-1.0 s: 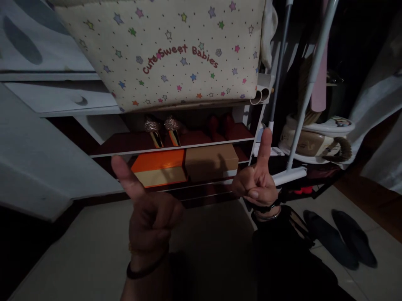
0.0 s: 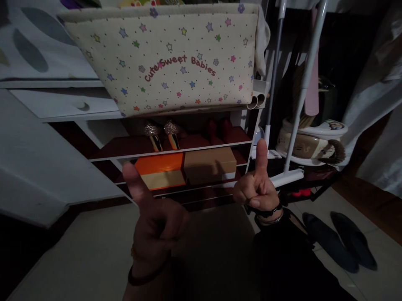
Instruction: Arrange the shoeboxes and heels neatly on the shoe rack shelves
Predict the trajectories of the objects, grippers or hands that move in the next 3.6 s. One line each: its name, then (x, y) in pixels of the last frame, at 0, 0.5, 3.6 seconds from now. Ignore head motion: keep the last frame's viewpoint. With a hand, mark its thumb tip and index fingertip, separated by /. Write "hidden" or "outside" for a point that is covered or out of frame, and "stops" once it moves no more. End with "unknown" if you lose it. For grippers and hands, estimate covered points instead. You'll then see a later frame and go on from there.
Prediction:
brown cardboard shoebox: (210, 165) (210, 165) (218, 195)
left hand: (180, 241)/(128, 173) (192, 183)/(189, 199) unknown
right hand: (253, 207)/(255, 144) (232, 165)/(238, 183) (245, 199)/(251, 181)

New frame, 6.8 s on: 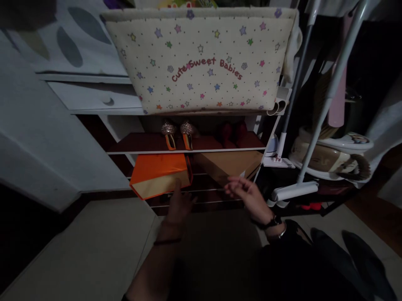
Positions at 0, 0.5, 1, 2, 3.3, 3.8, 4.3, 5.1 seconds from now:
glittery gold high heel: (168, 132) (168, 132) (168, 132) (164, 130) (148, 141) stops
glittery gold high heel: (187, 132) (187, 132) (187, 132) (183, 129) (182, 142) (187, 140) stops
dark red high heel: (226, 134) (225, 128) (212, 139) (219, 139) stops
right hand: (230, 183)/(228, 179) (233, 134)/(238, 122) (246, 149)/(239, 129) (184, 138)/(184, 127) (190, 142)/(185, 131) (182, 154)/(176, 144) (209, 209)/(209, 212) (262, 168)/(254, 204)

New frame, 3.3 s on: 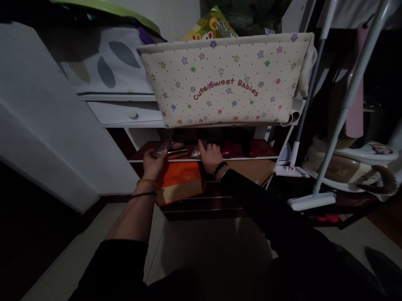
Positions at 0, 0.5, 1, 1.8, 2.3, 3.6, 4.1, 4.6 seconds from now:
brown cardboard shoebox: (250, 171) (250, 171) (250, 171) (250, 171) (250, 171) (243, 176) (246, 181) (246, 182)
left hand: (166, 151)/(156, 151) (168, 159)/(151, 154) (227, 195)/(223, 189) (211, 184)/(222, 214) (207, 187)/(220, 216) (226, 189)/(240, 193) (217, 189)/(232, 192) (217, 193)/(233, 199)
right hand: (204, 152)/(199, 141) (200, 166)/(194, 156) (224, 219)/(224, 222) (278, 180)/(271, 217) (282, 179)/(275, 216) (257, 205)/(248, 182) (245, 208)/(240, 187) (244, 212)/(238, 197)

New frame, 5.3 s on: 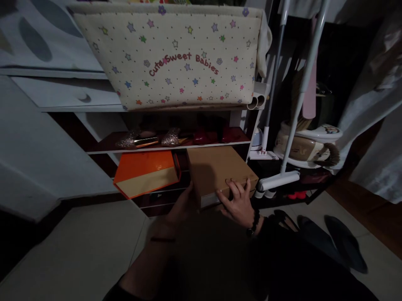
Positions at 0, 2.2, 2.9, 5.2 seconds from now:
brown cardboard shoebox: (220, 172) (214, 162) stops
orange shoebox: (147, 173) (147, 173) (147, 173) (155, 167)
right hand: (222, 207)/(215, 192) (219, 158)/(218, 163) (216, 170)/(210, 177) (168, 183)/(180, 165)

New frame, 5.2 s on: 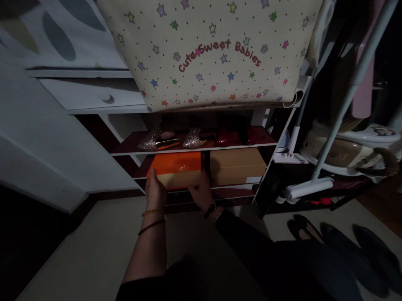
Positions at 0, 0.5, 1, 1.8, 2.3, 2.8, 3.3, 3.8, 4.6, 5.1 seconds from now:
glittery gold high heel: (154, 141) (154, 141) (154, 141) (154, 141) (154, 141) (154, 141) (154, 141) (154, 141) (157, 140) (163, 130)
glittery gold high heel: (194, 139) (194, 139) (194, 139) (194, 139) (194, 139) (194, 139) (194, 139) (194, 139) (191, 137) (198, 126)
dark red high heel: (227, 137) (227, 137) (227, 137) (222, 136) (223, 133) (227, 130) (232, 126) (233, 130) stops
dark red high heel: (257, 135) (257, 135) (257, 135) (251, 135) (250, 130) (249, 126) (246, 127) (249, 129) stops
right hand: (189, 186)/(200, 166) (189, 187)/(200, 166) (203, 200)/(203, 171) (249, 148)/(245, 128) (250, 134)/(250, 121) (245, 124)/(249, 118) (243, 134)/(250, 120) (251, 141)/(259, 126) (191, 144)/(186, 134) (191, 124)/(197, 124)

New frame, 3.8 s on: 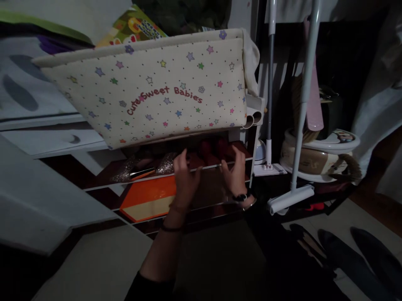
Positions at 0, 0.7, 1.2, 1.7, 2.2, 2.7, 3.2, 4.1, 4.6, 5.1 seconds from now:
glittery gold high heel: (128, 171) (129, 172) (132, 163) (151, 160) (143, 160) stops
glittery gold high heel: (166, 165) (164, 164) (170, 153) (171, 156) stops
left hand: (200, 166)/(185, 151) (137, 172)/(122, 175) (144, 162)/(128, 152) (164, 169)/(143, 156) (159, 172)/(142, 156) (160, 172)/(142, 157) unknown
right hand: (223, 162)/(229, 147) (165, 171)/(160, 162) (162, 152)/(171, 150) (171, 169)/(179, 149) (170, 169)/(179, 149) (171, 170)/(179, 148) (199, 180)/(198, 165) (212, 218)/(208, 215) (213, 207)/(210, 187) (237, 243)/(243, 178)

